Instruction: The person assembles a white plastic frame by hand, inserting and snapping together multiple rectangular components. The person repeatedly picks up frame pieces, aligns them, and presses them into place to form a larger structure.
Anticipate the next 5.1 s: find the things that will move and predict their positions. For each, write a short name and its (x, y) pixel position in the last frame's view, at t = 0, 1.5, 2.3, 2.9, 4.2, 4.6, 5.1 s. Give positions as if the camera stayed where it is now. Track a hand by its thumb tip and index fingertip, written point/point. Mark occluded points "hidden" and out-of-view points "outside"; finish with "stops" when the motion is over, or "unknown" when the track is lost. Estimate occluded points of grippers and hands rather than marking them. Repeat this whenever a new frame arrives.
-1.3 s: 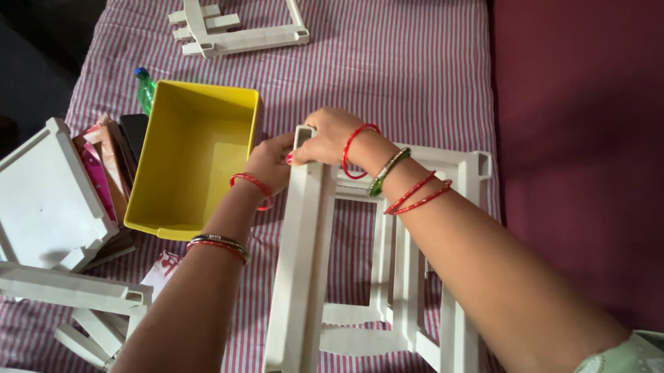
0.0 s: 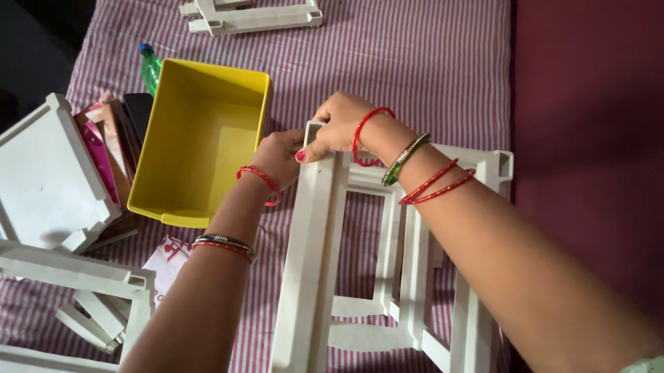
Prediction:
white plastic rack frame: (392, 264) (394, 239) (381, 233) (374, 231) (386, 242) (395, 247) (389, 240)
left hand: (314, 159)/(317, 137) (461, 293)/(407, 268) (475, 317)/(416, 300) (482, 329)/(422, 308) (490, 318)/(428, 301) stops
right hand: (303, 161)/(318, 143) (490, 262)/(480, 224) (423, 345)/(431, 315) (413, 324)/(423, 308) (480, 319)/(461, 313) (469, 349)/(465, 324) (469, 317)/(461, 311)

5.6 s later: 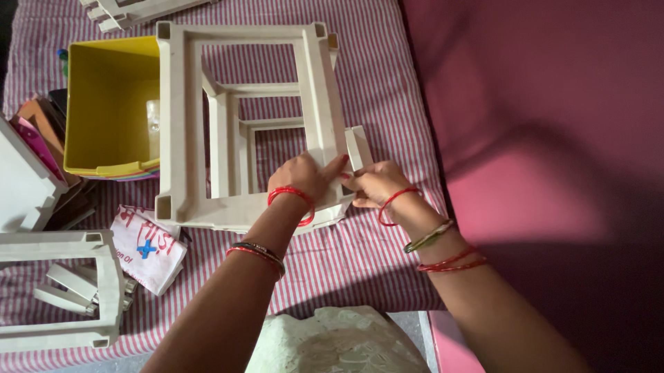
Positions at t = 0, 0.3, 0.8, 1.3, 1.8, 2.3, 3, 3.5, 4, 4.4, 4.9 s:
left hand: (347, 158)/(312, 174) (346, 160)/(309, 174) (345, 162)/(308, 175) (253, 170)/(241, 156) (215, 232)/(177, 203) (209, 224)/(194, 214) (209, 229)/(202, 222) (202, 226)/(194, 223) (202, 230)/(198, 229) (208, 230)/(200, 232) (206, 218)/(190, 209)
right hand: (343, 178)/(347, 183) (342, 180)/(346, 184) (339, 184)/(346, 187) (277, 175)/(277, 143) (194, 235)/(157, 206) (199, 224)/(182, 208) (202, 233)/(182, 218) (197, 228)/(176, 212) (174, 231)/(180, 221) (167, 231)/(172, 222) (166, 226)/(164, 215)

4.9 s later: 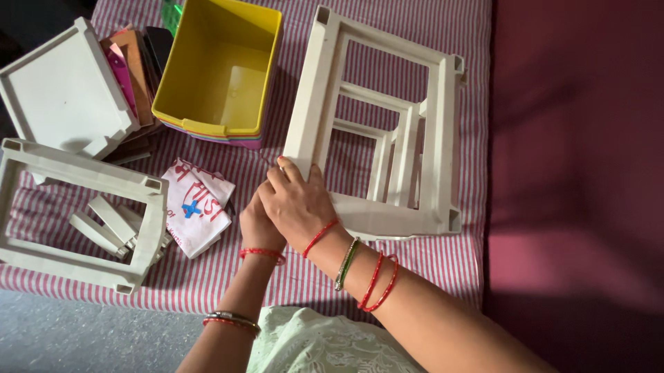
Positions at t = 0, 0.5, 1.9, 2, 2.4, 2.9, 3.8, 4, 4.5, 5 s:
white plastic rack frame: (373, 126) (384, 129) (373, 129) (374, 129) (389, 130) (385, 132) (387, 157) stops
left hand: (290, 200)/(277, 186) (292, 198)/(287, 182) (283, 203)/(281, 185) (279, 201)/(279, 181) (297, 147)/(288, 135) (317, 145)/(304, 117) (321, 74)/(328, 49) (324, 74)/(329, 57) (325, 73)/(327, 61) (323, 77)/(324, 65)
right hand: (269, 197)/(271, 187) (283, 198)/(285, 195) (273, 212)/(271, 197) (278, 211)/(269, 193) (328, 167)/(321, 131) (330, 127)/(326, 104) (325, 63)/(341, 44) (325, 61)/(339, 50) (323, 55)/(338, 45) (321, 51)/(336, 43)

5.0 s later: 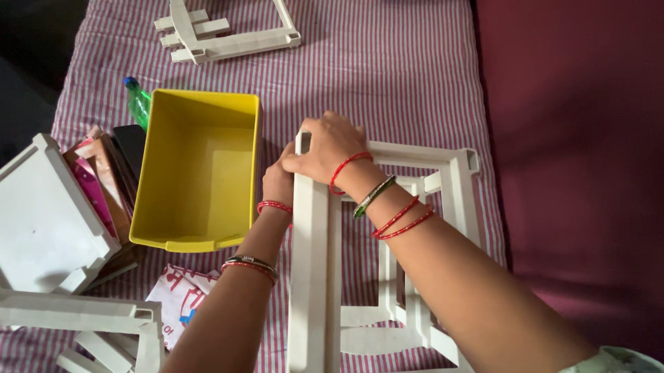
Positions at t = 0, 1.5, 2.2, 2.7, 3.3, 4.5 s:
right hand: (292, 160)/(308, 140) (293, 144)/(311, 141) (297, 147)/(309, 141) (294, 142)/(304, 138) (297, 140)/(307, 136) (292, 137)/(304, 140)

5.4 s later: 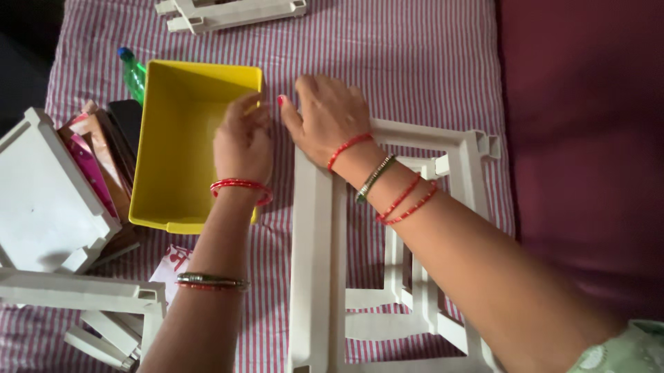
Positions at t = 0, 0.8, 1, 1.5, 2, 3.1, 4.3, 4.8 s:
white plastic rack frame: (394, 243) (361, 233) (354, 235) (341, 238) (323, 241) (329, 239) stops
left hand: (261, 127)/(262, 91) (437, 128)/(440, 89) (441, 141)/(436, 94) (460, 162)/(421, 135) (485, 171)/(430, 151) (494, 166)/(448, 136) (494, 165)/(449, 141) (502, 169)/(457, 146)
right hand: (285, 103)/(303, 97) (455, 131)/(465, 101) (449, 144)/(460, 110) (460, 161)/(478, 113) (455, 168)/(455, 134) (448, 167)/(452, 133) (451, 164)/(442, 143) (456, 164)/(449, 147)

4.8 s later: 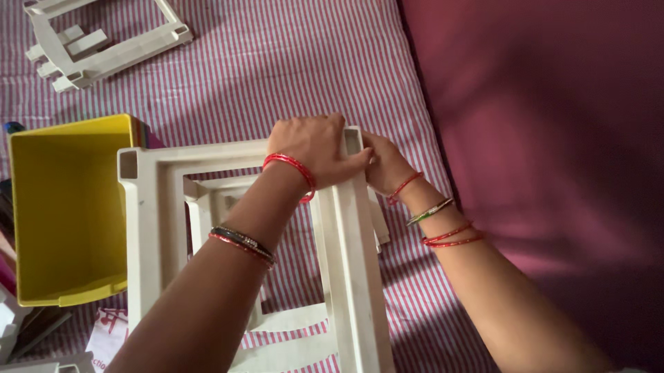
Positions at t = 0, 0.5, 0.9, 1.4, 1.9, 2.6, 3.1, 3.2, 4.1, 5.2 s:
white plastic rack frame: (255, 261) (259, 262) (260, 259) (259, 256) (257, 257) (258, 246) stops
left hand: (366, 155)/(328, 143) (371, 157)/(334, 131) (367, 152)/(336, 130) (347, 123)/(332, 132) (344, 123)/(332, 128) (323, 160)/(310, 125) (308, 217)/(308, 175) (306, 234)/(305, 190) outside outside
right hand: (349, 158)/(337, 144) (352, 157)/(338, 136) (353, 158)/(343, 134) (352, 112)/(350, 95) (347, 116)/(338, 118) (344, 165)/(340, 132) (345, 220)/(323, 181) (345, 242)/(322, 203) outside outside

